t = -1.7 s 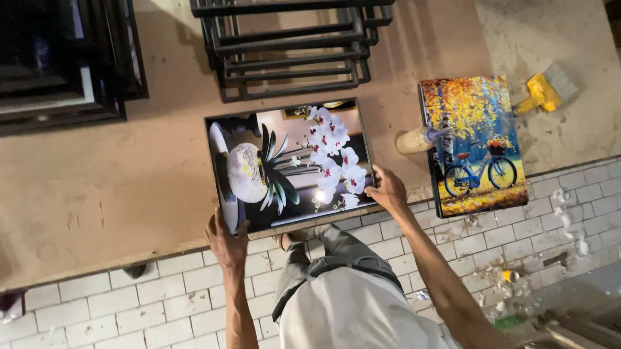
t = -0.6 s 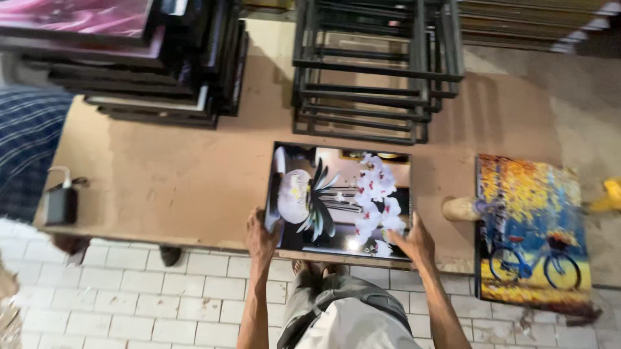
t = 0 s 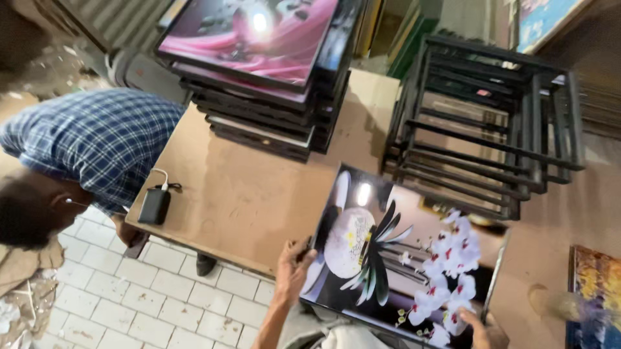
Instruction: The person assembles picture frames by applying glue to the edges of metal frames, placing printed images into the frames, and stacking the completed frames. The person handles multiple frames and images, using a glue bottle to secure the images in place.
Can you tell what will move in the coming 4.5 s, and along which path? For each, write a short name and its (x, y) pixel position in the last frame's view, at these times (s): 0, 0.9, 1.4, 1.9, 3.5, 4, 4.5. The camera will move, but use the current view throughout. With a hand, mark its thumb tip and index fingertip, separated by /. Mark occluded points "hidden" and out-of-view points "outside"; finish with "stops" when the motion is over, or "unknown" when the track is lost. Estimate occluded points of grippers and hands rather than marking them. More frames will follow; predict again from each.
framed white orchid picture: (403, 264) outside outside outside outside (307, 7) hidden
black rectangular frame: (497, 102) (497, 102) (497, 102) (497, 102) (497, 102) (497, 102) (522, 116)
left hand: (317, 252)/(312, 236) outside outside (166, 5)/outside (252, 48)/(256, 18) (363, 176)/(371, 161) (461, 140)/(472, 123)
right hand: (461, 305)/(467, 298) (361, 20)/(362, 17) (361, 51)/(365, 41) (361, 59)/(359, 44) outside (486, 313)/(462, 293) (593, 317)/(562, 280)

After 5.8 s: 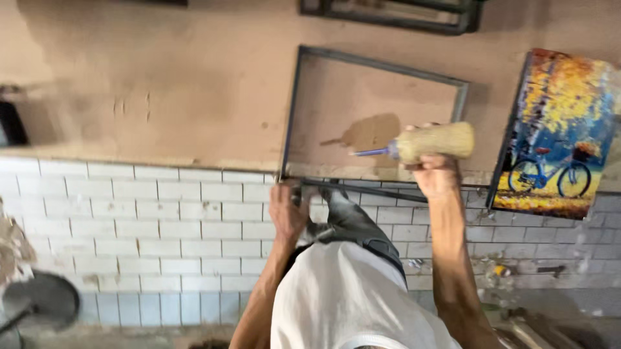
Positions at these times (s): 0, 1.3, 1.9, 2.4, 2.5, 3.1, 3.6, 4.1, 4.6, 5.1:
glue bottle with blue nozzle: (432, 143) (350, 103) (347, 44) (422, 79) (447, 84) (443, 104) (428, 205) (430, 229) (440, 135) (441, 216)
black rectangular frame: (374, 121) (374, 118) (372, 117) (371, 125) (368, 126) (363, 129) (360, 127) stops
left hand: (309, 190)/(296, 182) (308, 184)/(288, 165) (309, 182)/(289, 168) (301, 181)/(292, 178) (299, 180)/(291, 179) (293, 181)/(281, 176) (294, 185)/(279, 177) (295, 189)/(283, 180) (296, 186)/(282, 179) (294, 190)/(282, 185)
right hand: (425, 161)/(428, 126) (337, 116)/(346, 89) (327, 53)/(347, 15) (400, 87)/(427, 58) (425, 91)/(454, 65) (439, 111)/(455, 87) (422, 209)/(434, 184) (424, 235)/(436, 207) (428, 143)/(441, 118) (436, 222)/(440, 195)

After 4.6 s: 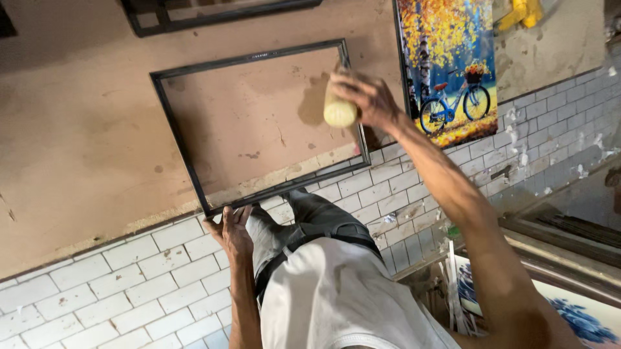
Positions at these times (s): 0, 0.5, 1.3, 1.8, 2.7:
glue bottle with blue nozzle: (341, 105) (371, 181) (194, 172) (312, 151) (371, 70)
black rectangular frame: (264, 124) (263, 124) (271, 112) (270, 117) (244, 123)
left hand: (226, 208)/(211, 206) (228, 212)/(214, 211) (207, 221)/(209, 203) (210, 220)/(208, 207) (213, 211)/(181, 215)
right hand: (333, 116)/(332, 90) (368, 189)/(361, 164) (197, 199)/(187, 159) (308, 169)/(302, 152) (388, 57)/(368, 62)

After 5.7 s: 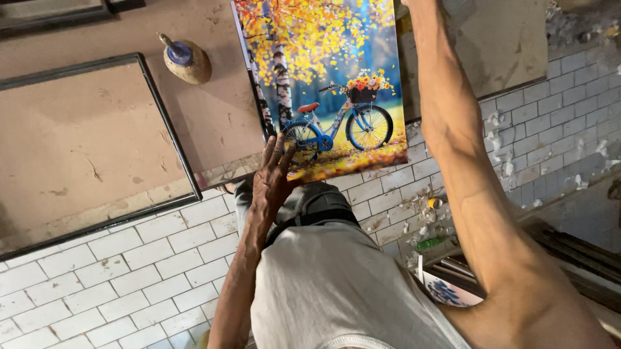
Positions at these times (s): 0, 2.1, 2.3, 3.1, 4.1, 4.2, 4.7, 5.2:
autumn bicycle print: (325, 78) (240, 167) (241, 152) (161, 149) (103, 136) (94, 135) (19, 177) (68, 156)
left hand: (303, 181)/(293, 145) (191, 247)/(206, 241) (189, 241)/(203, 234) (125, 235)/(140, 230) (25, 210)/(44, 207) (15, 207)/(34, 204) outside outside

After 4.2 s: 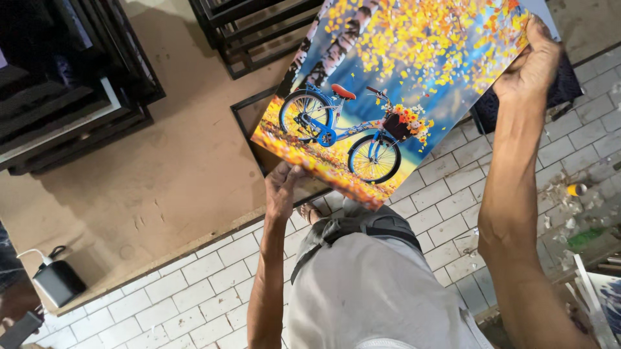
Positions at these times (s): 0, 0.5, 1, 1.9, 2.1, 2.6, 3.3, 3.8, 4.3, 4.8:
autumn bicycle print: (388, 82) (306, 143) (318, 133) (323, 132) (320, 133) (346, 120) (349, 116) (326, 131) (329, 119) (308, 126)
black rectangular frame: (254, 126) (254, 126) (254, 126) (325, 128) (323, 129) (352, 117) (353, 115) (324, 128) (327, 118) (297, 127)
left hand: (299, 167)/(304, 168) (230, 170)/(217, 156) (256, 146)/(236, 135) (270, 141)/(239, 130) (260, 126)/(238, 113) (307, 108)/(292, 90) (354, 155)/(340, 125) (345, 183)/(339, 149) (273, 168)/(254, 167) (215, 196)/(214, 186)
right hand: (538, 16)/(528, 12) (414, 162)/(413, 134) (404, 155)/(406, 132) (410, 140)/(419, 119) (405, 148)/(415, 138) (409, 141)/(413, 142) (318, 104)/(314, 54) (310, 102)/(300, 70) (377, 129)/(392, 107) (374, 88)/(385, 73)

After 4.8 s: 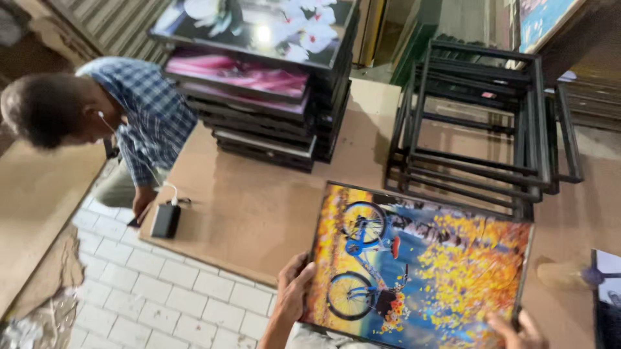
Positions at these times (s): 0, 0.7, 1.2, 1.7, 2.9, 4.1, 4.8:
autumn bicycle print: (417, 271) (269, 50) (255, 19) (252, 10) hidden hidden hidden
glue bottle with blue nozzle: (565, 276) hidden hidden hidden (536, 266) outside outside
black rectangular frame: (417, 271) (270, 50) (256, 21) (254, 11) hidden hidden hidden
black rectangular frame: (477, 111) (477, 111) (477, 111) (477, 111) (463, 120) (416, 261) (433, 237)
left hand: (311, 263)/(315, 254) (171, 124)/(173, 109) (200, 87)/(203, 92) (208, 69)/(213, 75) (431, 166)/(438, 161) (350, 248)/(350, 227) (371, 233)/(370, 208)
right hand: (497, 289)/(514, 283) outside outside (455, 24)/(455, 9) (573, 276)/(551, 250) outside outside

